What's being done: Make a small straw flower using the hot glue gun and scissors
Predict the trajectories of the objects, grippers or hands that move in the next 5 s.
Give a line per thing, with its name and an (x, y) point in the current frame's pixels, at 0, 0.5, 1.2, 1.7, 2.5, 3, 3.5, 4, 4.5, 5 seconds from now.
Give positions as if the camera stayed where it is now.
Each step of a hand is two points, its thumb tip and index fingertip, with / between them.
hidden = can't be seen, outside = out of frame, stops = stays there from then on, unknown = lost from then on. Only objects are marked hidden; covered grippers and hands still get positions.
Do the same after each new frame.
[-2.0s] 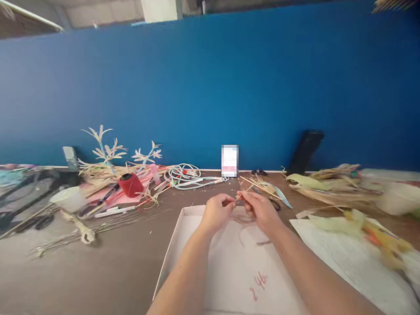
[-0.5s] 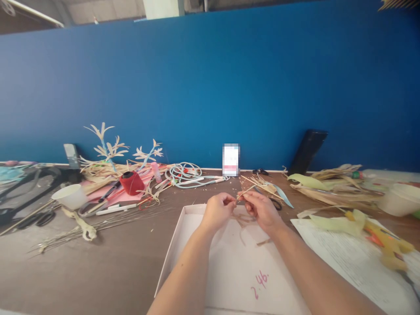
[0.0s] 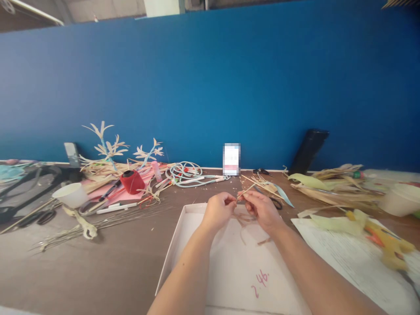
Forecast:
right hand: (245, 194)/(239, 194) (243, 192)/(240, 198) (244, 190)/(243, 197) (244, 191)/(243, 197) (244, 191)/(243, 197) (245, 192)/(245, 198) (241, 193)/(245, 202) (245, 189)/(238, 195) stops

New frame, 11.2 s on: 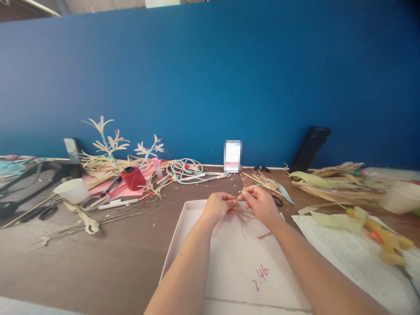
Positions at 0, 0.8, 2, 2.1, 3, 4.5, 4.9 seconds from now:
left hand: (238, 201)/(238, 201) (236, 202)/(238, 202) (237, 206)/(237, 208) (233, 210)/(235, 212) (239, 198)/(237, 203) (245, 204)/(242, 203) (241, 203)/(241, 205)

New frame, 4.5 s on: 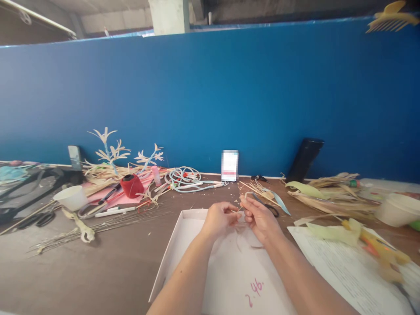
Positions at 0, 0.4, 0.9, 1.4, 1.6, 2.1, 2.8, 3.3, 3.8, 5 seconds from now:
left hand: (241, 214)/(238, 213) (237, 213)/(237, 215) (235, 213)/(236, 215) (234, 216)/(238, 219) (233, 212)/(236, 216) (233, 212)/(236, 213) (239, 204)/(234, 210) (239, 205)/(233, 210) (238, 205)/(232, 210) (231, 207)/(233, 209)
right hand: (242, 201)/(243, 198) (243, 199)/(247, 205) (238, 202)/(244, 209) (240, 207)/(241, 215) (241, 208)/(237, 206) (243, 210)/(239, 208) (240, 204)/(237, 203) (239, 205)/(236, 205) (239, 205)/(237, 209) (237, 207)/(237, 212)

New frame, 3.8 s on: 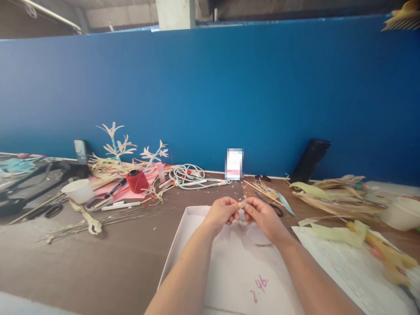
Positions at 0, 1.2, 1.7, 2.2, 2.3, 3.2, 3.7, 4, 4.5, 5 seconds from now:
left hand: (244, 203)/(237, 208) (236, 204)/(238, 207) (239, 202)/(238, 206) (239, 205)/(240, 208) (240, 207)/(242, 208) (235, 206)/(237, 205) (235, 205)/(236, 206) (236, 205)/(239, 207) (243, 206)/(243, 211) (245, 205)/(243, 209)
right hand: (244, 203)/(242, 207) (242, 205)/(241, 210) (243, 206)/(242, 205) (244, 208)/(241, 208) (245, 208)/(242, 207) (244, 208)/(243, 208) (242, 207)/(242, 209) (250, 198)/(250, 205) (245, 199)/(242, 203) (250, 197)/(248, 197)

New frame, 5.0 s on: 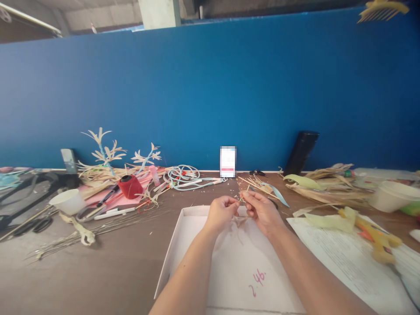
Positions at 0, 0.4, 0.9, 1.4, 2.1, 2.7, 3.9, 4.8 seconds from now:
right hand: (244, 193)/(242, 193) (246, 192)/(245, 194) (249, 190)/(248, 192) (242, 194)/(239, 197) (238, 197)/(238, 200) (239, 196)/(238, 200) (247, 192)/(243, 194) (248, 191)/(247, 195)

